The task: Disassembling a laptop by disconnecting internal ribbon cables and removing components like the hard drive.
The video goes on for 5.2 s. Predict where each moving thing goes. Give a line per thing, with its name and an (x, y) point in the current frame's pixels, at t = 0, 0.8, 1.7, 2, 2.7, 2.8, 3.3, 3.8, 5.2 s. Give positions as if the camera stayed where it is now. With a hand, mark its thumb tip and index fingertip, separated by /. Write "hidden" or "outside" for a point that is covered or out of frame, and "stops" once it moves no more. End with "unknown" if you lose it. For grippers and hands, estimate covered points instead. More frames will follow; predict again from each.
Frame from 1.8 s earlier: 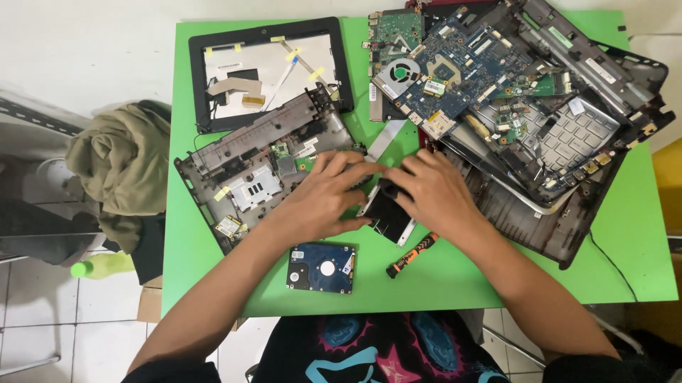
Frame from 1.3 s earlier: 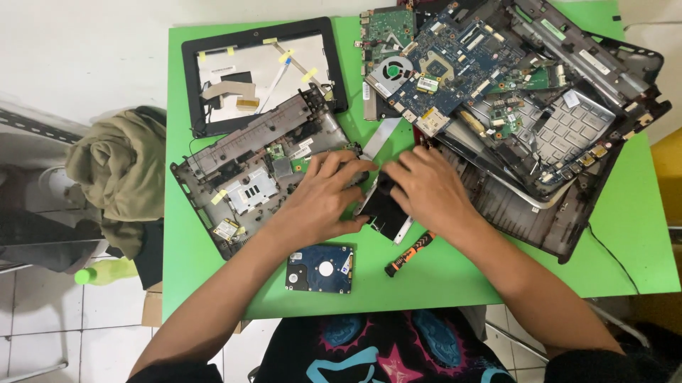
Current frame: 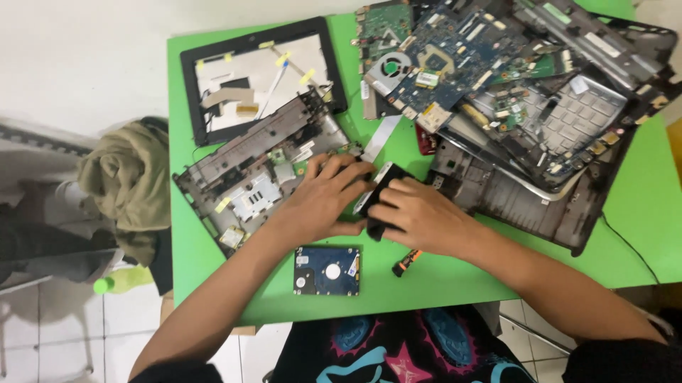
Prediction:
black hard drive caddy with silver rails: (388, 198) (388, 204) (385, 203) (381, 210) stops
small black cloth: (376, 228) (384, 195) (386, 219) (387, 219) (377, 231) (385, 208) (392, 196) (389, 207) (389, 223)
right hand: (373, 231)/(377, 218) (391, 197)/(387, 184) (390, 217)/(390, 203) (393, 225)/(392, 210) (383, 237)/(384, 223) (388, 214)/(398, 199) (396, 203)/(402, 187) (392, 210)/(396, 196) (392, 230)/(397, 212)

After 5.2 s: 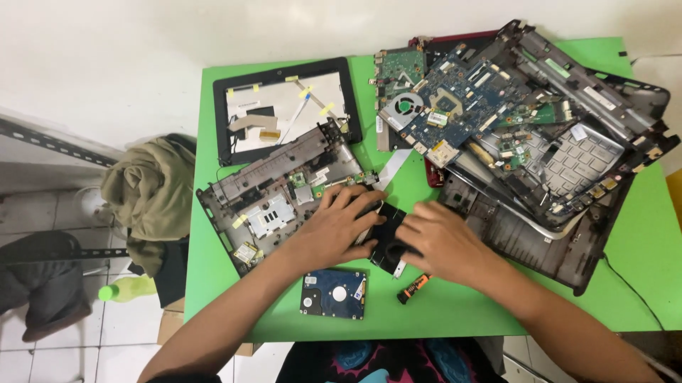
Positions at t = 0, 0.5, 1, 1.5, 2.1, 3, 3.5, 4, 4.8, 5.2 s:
small black cloth: (396, 251) (396, 266) (396, 265) (395, 262) (398, 250) (393, 266) (394, 255) (399, 244) (394, 258) (390, 269)
right hand: (399, 258)/(405, 240) (400, 273)/(398, 258) (399, 277)/(402, 255) (399, 274)/(401, 252) (401, 259)/(405, 237) (394, 273)/(392, 255) (394, 260)/(395, 244) (402, 249)/(403, 231) (399, 267)/(396, 247) (393, 276)/(395, 260)

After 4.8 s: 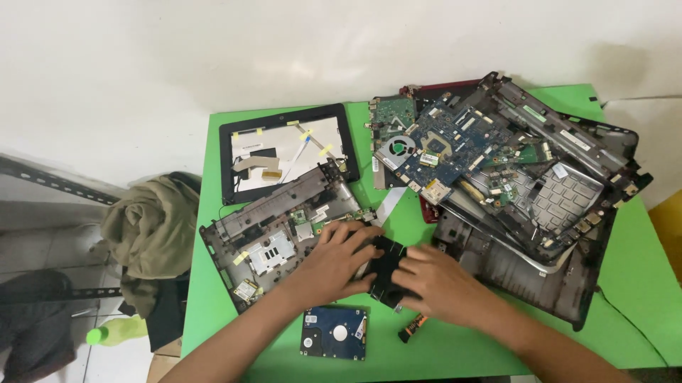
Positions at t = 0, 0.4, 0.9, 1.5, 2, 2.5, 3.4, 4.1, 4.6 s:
small black cloth: (394, 295) (390, 305) (392, 289) (403, 279) (395, 305) (395, 294) (390, 304) (396, 289) (393, 299)
right hand: (399, 304)/(396, 283) (394, 313)/(395, 297) (395, 302)/(396, 284) (406, 290)/(408, 272) (400, 313)/(399, 294) (401, 304)/(399, 286) (390, 306)/(387, 293) (397, 297)/(392, 282) (395, 304)/(391, 293)

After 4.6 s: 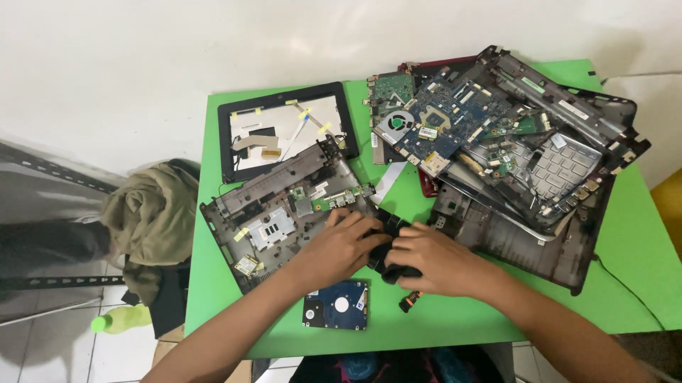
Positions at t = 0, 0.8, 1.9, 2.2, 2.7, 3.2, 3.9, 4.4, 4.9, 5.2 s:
black hard drive caddy with silver rails: (386, 242) (388, 244) (386, 243) (384, 244) (386, 242) (384, 242) (384, 238) (397, 218) (395, 212) (393, 210)
small black cloth: (394, 273) (397, 256) (400, 254) (396, 275) (403, 244) (406, 237) (417, 230) (398, 254) (396, 255) (415, 235)
left hand: (371, 247)/(383, 242) (371, 249)/(382, 245) (369, 248)/(378, 247) (369, 251)/(378, 246) (369, 250)/(375, 246) (367, 250)/(375, 245) (390, 279)/(385, 248) (385, 251)/(380, 224) (378, 241)/(373, 219) (383, 247)/(379, 224)
right hand: (396, 278)/(392, 267) (400, 261)/(398, 252) (405, 264)/(407, 250) (400, 278)/(402, 270) (410, 253)/(416, 241) (409, 244)/(416, 231) (405, 233)/(411, 221) (389, 250)/(385, 240) (386, 250)/(388, 239) (402, 228)/(402, 217)

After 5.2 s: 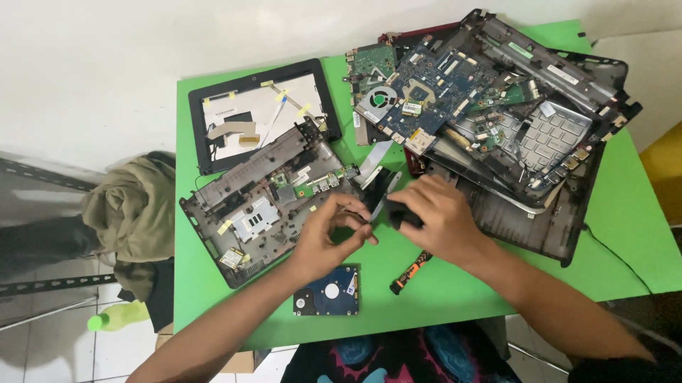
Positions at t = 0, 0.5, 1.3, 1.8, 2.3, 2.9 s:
black hard drive caddy with silver rails: (378, 193) (379, 199) (381, 194) (384, 207) (361, 180) (325, 159)
small black cloth: (403, 217) (410, 205) (421, 196) (429, 197) (435, 186) (439, 185)
left hand: (370, 231)/(365, 208) (365, 228)/(379, 210) (363, 225)/(371, 218) (352, 219)/(357, 214) (314, 191)/(322, 185) (320, 189)/(320, 182)
right hand: (390, 211)/(388, 200) (396, 206)/(398, 192) (406, 195)/(407, 183) (411, 191)/(411, 179) (418, 179)/(418, 171) (421, 187)/(428, 183)

